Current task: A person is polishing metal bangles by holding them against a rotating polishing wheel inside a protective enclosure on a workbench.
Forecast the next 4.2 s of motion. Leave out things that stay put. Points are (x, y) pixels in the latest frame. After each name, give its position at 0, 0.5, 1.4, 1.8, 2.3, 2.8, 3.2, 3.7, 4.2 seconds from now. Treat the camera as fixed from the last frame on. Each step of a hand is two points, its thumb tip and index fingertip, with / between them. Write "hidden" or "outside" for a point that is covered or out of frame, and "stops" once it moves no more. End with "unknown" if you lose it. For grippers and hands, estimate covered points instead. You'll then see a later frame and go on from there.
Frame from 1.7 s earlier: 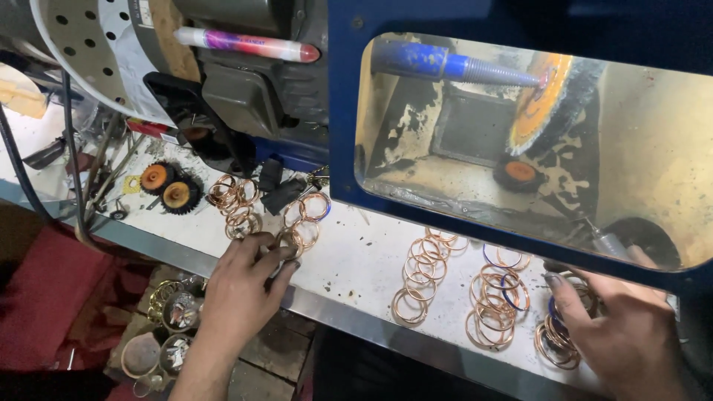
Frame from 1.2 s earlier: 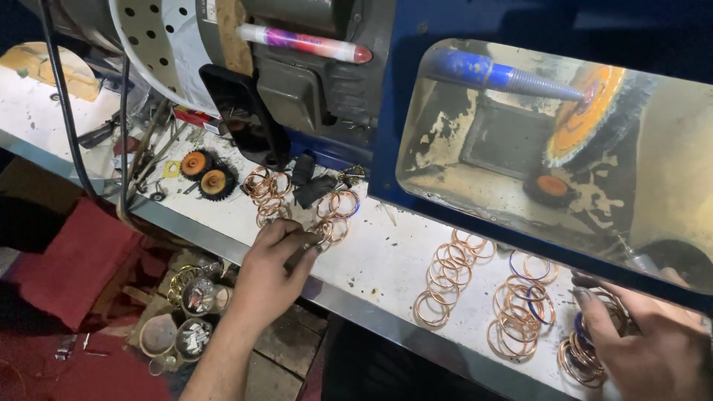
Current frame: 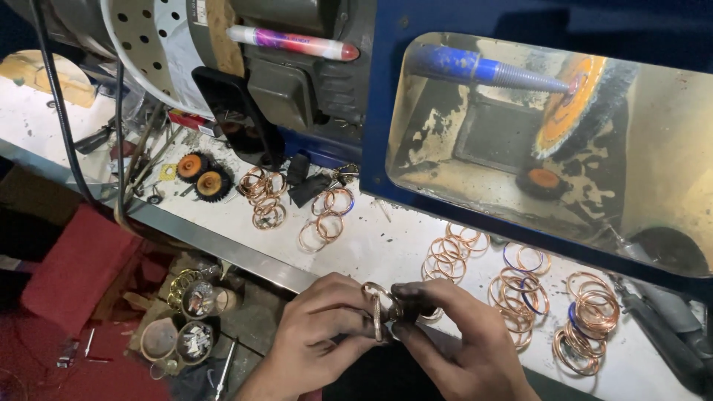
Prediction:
engraved rose-gold bangle: (375, 312) (338, 318) (305, 317) (268, 324) (236, 358) (233, 351) (227, 356) (258, 354) (254, 351)
thin rose-gold bangle: (390, 309) (391, 289) (371, 292) (361, 291) (362, 265) (356, 277) (362, 284) stops
left hand: (384, 334)/(378, 333) (331, 328)/(339, 332) (294, 338)/(303, 329) (275, 351)/(272, 338) (244, 386)/(248, 370) (254, 388)/(212, 366) (244, 387)/(211, 367) (287, 365)/(218, 392) (279, 368)/(210, 374)
right hand: (400, 329)/(400, 293) (406, 321)/(415, 273) (395, 312)/(393, 273) (390, 311)/(387, 272) (380, 330)/(362, 276) (374, 341)/(356, 292) (374, 346)/(358, 295) stops

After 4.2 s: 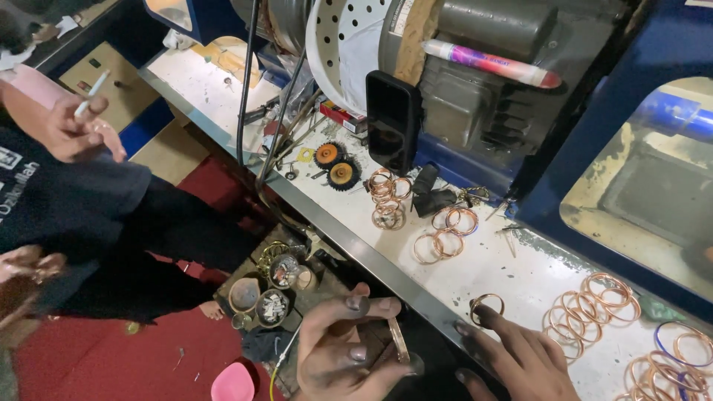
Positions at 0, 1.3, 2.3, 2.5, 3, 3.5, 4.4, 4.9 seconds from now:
engraved rose-gold bangle: (398, 339) (402, 344) (428, 326) (435, 334) (446, 342) (454, 338) (446, 347) (536, 342)
thin rose-gold bangle: (487, 309) (488, 309) (481, 281) stops
left hand: (415, 363)/(364, 345) (424, 381)/(368, 340) (439, 352)/(415, 335) (442, 360)/(423, 341) (433, 369)/(443, 352) (440, 364)/(426, 304) (430, 340)/(433, 329) (523, 343)/(528, 320)
right hand: (465, 373)/(464, 322) (465, 374)/(465, 321) (450, 363)/(452, 336) (453, 360)/(450, 336) (454, 364)/(454, 346) (462, 368)/(460, 347) (464, 360)/(463, 336) (559, 360)/(557, 346)

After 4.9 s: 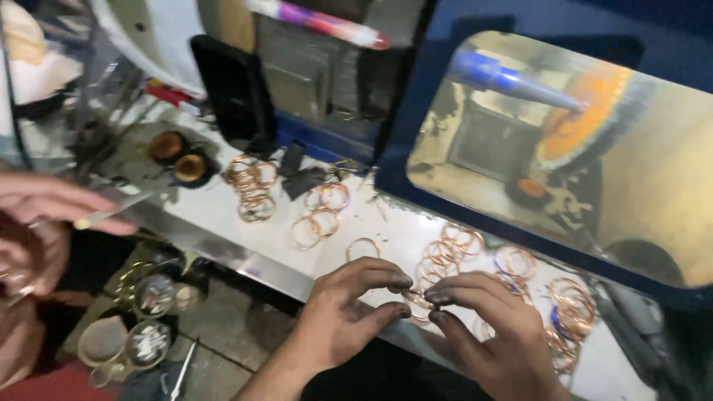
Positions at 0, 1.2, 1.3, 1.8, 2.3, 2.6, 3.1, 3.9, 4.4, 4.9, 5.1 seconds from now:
engraved rose-gold bangle: (418, 301) (489, 271) (490, 271) (490, 277) (489, 278) (488, 280) (488, 283) stops
left hand: (408, 306)/(408, 283) (479, 272)/(484, 258) (479, 277)/(486, 258) (476, 274)/(480, 262) (477, 277)/(480, 264) (479, 284)/(482, 272) stops
right hand: (438, 311)/(435, 298) (505, 283)/(507, 268) (504, 282)/(507, 267) (500, 285)/(498, 274) (504, 286)/(504, 272) (504, 286)/(503, 273) (508, 288)/(503, 275) (503, 288)/(502, 274) (501, 289)/(501, 276) stops

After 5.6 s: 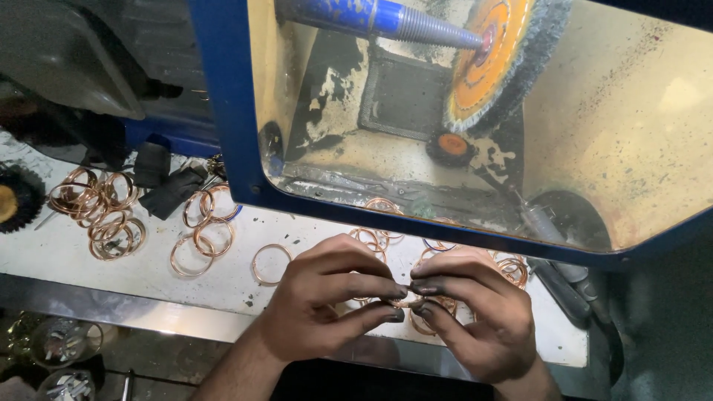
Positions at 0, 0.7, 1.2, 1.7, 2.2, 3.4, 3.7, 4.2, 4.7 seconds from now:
engraved rose-gold bangle: (409, 299) (408, 295) (410, 296) (413, 296) (412, 298) (171, 273) (154, 284) (134, 287) (20, 290)
left hand: (399, 311)/(404, 291) (395, 299)/(398, 274) (393, 301)/(398, 287) (398, 300)/(401, 284) (398, 304)/(398, 286) (194, 288)/(183, 288) (178, 299)/(168, 293) (154, 309)/(147, 293) (115, 317)/(43, 301)
right hand: (422, 300)/(417, 284) (426, 306)/(430, 289) (430, 300)/(424, 282) (431, 306)/(433, 287) (431, 303)/(432, 284) (424, 278)/(420, 265) (423, 281)/(425, 262) (316, 318)/(307, 294) (286, 279)/(302, 275)

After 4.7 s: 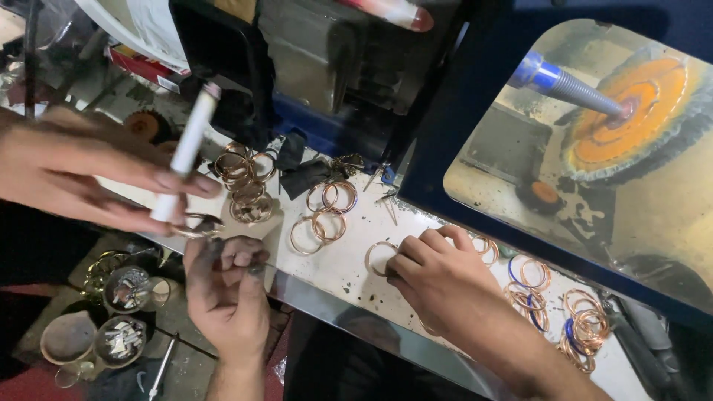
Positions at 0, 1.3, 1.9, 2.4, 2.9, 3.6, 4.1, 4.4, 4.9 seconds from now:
thin rose-gold bangle: (382, 258) (361, 255) (371, 293) stops
pair of rose-gold bangles: (317, 229) (317, 229) (319, 233) (384, 266) (393, 277) stops
rose-gold bangle with blue band: (324, 199) (324, 199) (324, 199) (324, 199) (331, 197) (387, 231) (400, 252) (398, 254) (399, 259)
left hand: (253, 268)/(212, 239) (301, 257)/(298, 236) (274, 254)/(254, 224) (275, 254)/(254, 230) (280, 256)/(266, 229) (286, 253)/(279, 233) (288, 255)/(281, 233) (288, 254)/(282, 233) (290, 262)/(277, 232)
right hand: (387, 273)/(399, 274) (366, 284)/(362, 273) (338, 260)/(327, 230) (387, 285)/(389, 276) (371, 213)/(338, 194) (431, 219)/(403, 218) (416, 271)/(407, 256) (440, 257)/(411, 241) (374, 207)/(381, 209)

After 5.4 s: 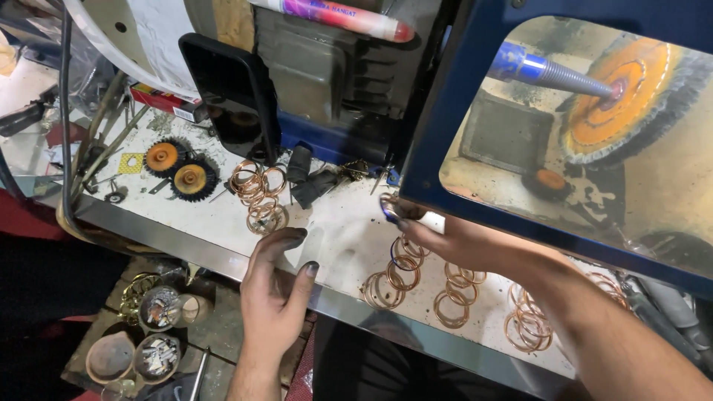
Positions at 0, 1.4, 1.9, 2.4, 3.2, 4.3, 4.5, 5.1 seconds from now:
rose-gold bangle with blue band: (394, 208) (427, 224) stops
polished rose-gold bangle: (247, 178) (247, 178) (247, 178) (247, 178) (247, 178) (242, 193) (245, 192) (244, 202)
left hand: (311, 265)/(299, 243) (252, 262)/(239, 238) (273, 242)/(266, 219) (279, 246)/(276, 236) (349, 254)/(344, 214) (247, 215)/(246, 199) (243, 214)/(244, 198) (246, 207)/(240, 197)
right hand: (401, 227)/(389, 226) (443, 239)/(428, 221) (464, 243)/(439, 208) (461, 240)/(456, 229) (459, 216)/(461, 221) (474, 266)/(459, 234) (482, 287)/(462, 264) (516, 323)/(505, 307)

